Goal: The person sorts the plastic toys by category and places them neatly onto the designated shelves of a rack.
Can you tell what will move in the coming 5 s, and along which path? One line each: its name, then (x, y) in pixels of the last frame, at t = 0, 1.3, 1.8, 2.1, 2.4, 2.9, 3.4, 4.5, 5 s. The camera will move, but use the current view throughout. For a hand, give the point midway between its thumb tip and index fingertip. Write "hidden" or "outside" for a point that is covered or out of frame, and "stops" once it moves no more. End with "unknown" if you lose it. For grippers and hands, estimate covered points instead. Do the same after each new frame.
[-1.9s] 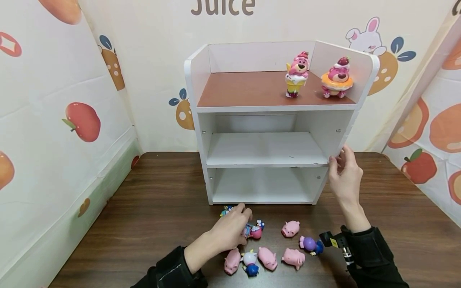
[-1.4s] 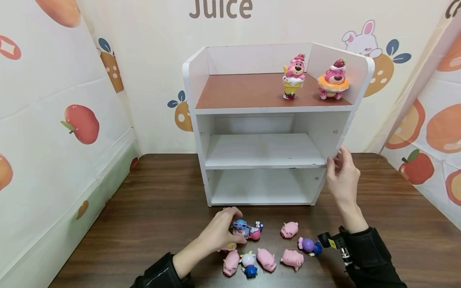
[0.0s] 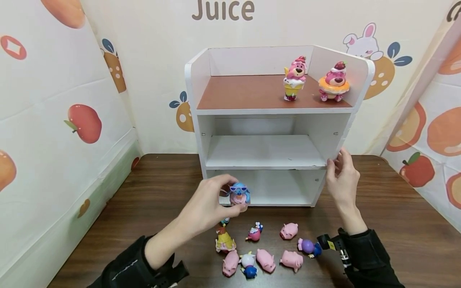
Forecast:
blue Stitch ice-cream cone figure: (239, 195) (243, 97) (248, 84) (249, 82) (253, 80) stops
left hand: (242, 199) (247, 99) (250, 82) (250, 76) (254, 74) (254, 71) (252, 70) (275, 156) (258, 217)

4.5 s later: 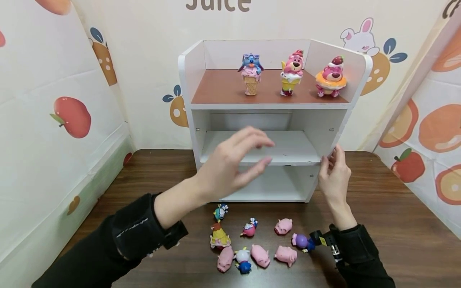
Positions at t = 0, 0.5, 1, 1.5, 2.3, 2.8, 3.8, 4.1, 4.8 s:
yellow ice-cream cone toy with red and white top: (219, 237) (219, 237) (219, 237) (224, 240) (226, 237) (227, 235) (228, 224) (225, 223) (220, 228)
left hand: (272, 153) (253, 215) (233, 238) (224, 246) (220, 246) (226, 244) (232, 228) (231, 224) (224, 229)

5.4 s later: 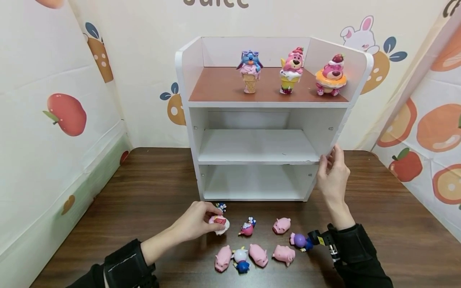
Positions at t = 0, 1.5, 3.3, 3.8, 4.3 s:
yellow ice-cream cone toy with red and white top: (220, 225) (221, 137) (214, 86) stops
left hand: (223, 224) (226, 133) (215, 70) stops

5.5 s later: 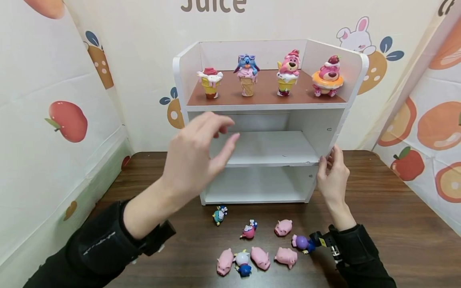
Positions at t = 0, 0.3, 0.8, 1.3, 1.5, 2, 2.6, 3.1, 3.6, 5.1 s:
pink rubber pig: (225, 261) (225, 261) (225, 261) (225, 261) (225, 261) (225, 259) (224, 225) (217, 189) (217, 162) hidden
left hand: (232, 133) (240, 175) (241, 229) (233, 255) (231, 262) (228, 264) (228, 228) (221, 190) (220, 163) (218, 155)

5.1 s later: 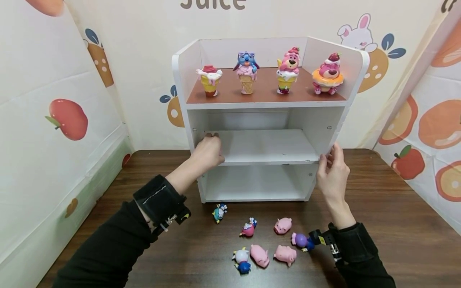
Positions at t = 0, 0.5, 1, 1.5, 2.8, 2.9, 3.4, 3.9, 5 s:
left hand: (218, 153) (224, 141) (238, 171) (251, 216) (262, 262) (262, 261) (260, 260) (261, 257) (263, 255)

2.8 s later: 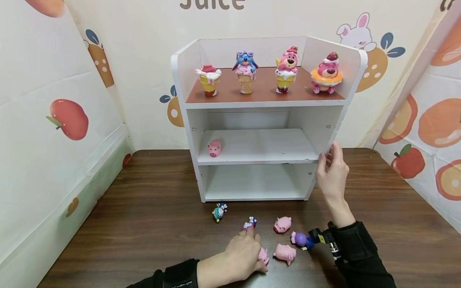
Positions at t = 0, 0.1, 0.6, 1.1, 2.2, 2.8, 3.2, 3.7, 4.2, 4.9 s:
pink rubber pig: (263, 256) (263, 256) (263, 255) (262, 251) (264, 252) (264, 238) (261, 220) (254, 188) (249, 162) (246, 150)
left hand: (262, 260) (262, 259) (260, 259) (261, 256) (263, 254) (265, 241) (263, 220) (258, 191) (252, 163) (248, 152)

